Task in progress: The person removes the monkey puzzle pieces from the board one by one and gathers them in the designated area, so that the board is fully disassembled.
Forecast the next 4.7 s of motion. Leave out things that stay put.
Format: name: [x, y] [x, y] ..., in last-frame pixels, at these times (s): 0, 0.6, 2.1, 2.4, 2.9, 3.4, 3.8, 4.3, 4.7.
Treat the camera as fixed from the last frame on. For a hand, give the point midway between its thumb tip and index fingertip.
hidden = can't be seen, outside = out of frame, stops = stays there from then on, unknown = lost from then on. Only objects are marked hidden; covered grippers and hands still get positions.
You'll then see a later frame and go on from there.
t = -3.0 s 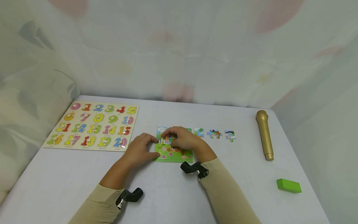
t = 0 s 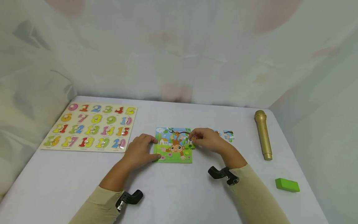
puzzle piece with white house: [190, 143] [199, 146] [199, 147] [199, 147] [199, 146] [198, 147] hidden hidden hidden
left hand: [154, 149] [154, 150] [154, 150] [154, 150] [155, 147] [160, 148] [162, 150] stops
right hand: [187, 141] [196, 144] [197, 145] [197, 144] [198, 142] [192, 139] [184, 138] [175, 136] [168, 137]

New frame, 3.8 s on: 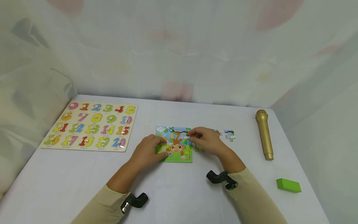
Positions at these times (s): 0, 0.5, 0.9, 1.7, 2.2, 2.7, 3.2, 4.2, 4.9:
right hand: [185, 138] [175, 136] [169, 137] [172, 141] [172, 142] [172, 141] [168, 139] [171, 137] [177, 137]

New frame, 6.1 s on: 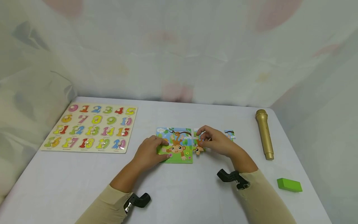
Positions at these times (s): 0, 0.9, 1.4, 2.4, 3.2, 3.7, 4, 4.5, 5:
puzzle piece with monkey face: [199, 147] [209, 151] [216, 150] [216, 148] [216, 148] [216, 148] stops
right hand: [195, 140] [207, 143] [214, 143] [213, 142] [212, 143] [213, 142] [205, 139] [184, 139] [178, 143]

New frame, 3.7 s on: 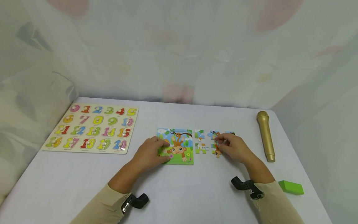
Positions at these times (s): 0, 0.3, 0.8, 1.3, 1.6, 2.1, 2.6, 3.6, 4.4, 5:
right hand: [213, 143] [206, 141] [185, 140] [179, 144] [178, 146] [180, 146] [179, 146] [178, 143] [180, 141] [187, 141]

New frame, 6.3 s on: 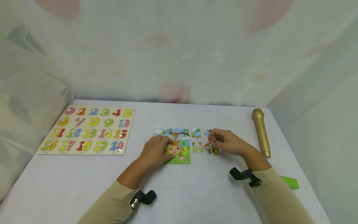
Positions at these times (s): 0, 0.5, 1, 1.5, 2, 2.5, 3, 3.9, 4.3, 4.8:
puzzle piece with monkey ear and sky: [211, 146] [217, 147] [224, 148] [229, 149] [229, 148] [230, 149] [230, 149] hidden hidden [231, 149]
left hand: [169, 150] [169, 150] [169, 150] [169, 150] [169, 150] [169, 150] [169, 151] [164, 151] [156, 151] [152, 153]
right hand: [207, 143] [212, 144] [218, 145] [225, 146] [225, 146] [225, 146] [226, 147] [210, 147] [197, 147] [180, 145]

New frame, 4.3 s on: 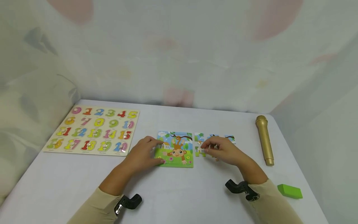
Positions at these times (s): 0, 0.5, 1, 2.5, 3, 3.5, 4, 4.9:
green puzzle piece with flowers: [164, 157] [164, 157] [164, 157] [163, 157] [163, 157] [163, 155] [163, 154] [181, 154]
right hand: [200, 150] [184, 148] [163, 150] [163, 154] [160, 152] [162, 150] [163, 149] [181, 146]

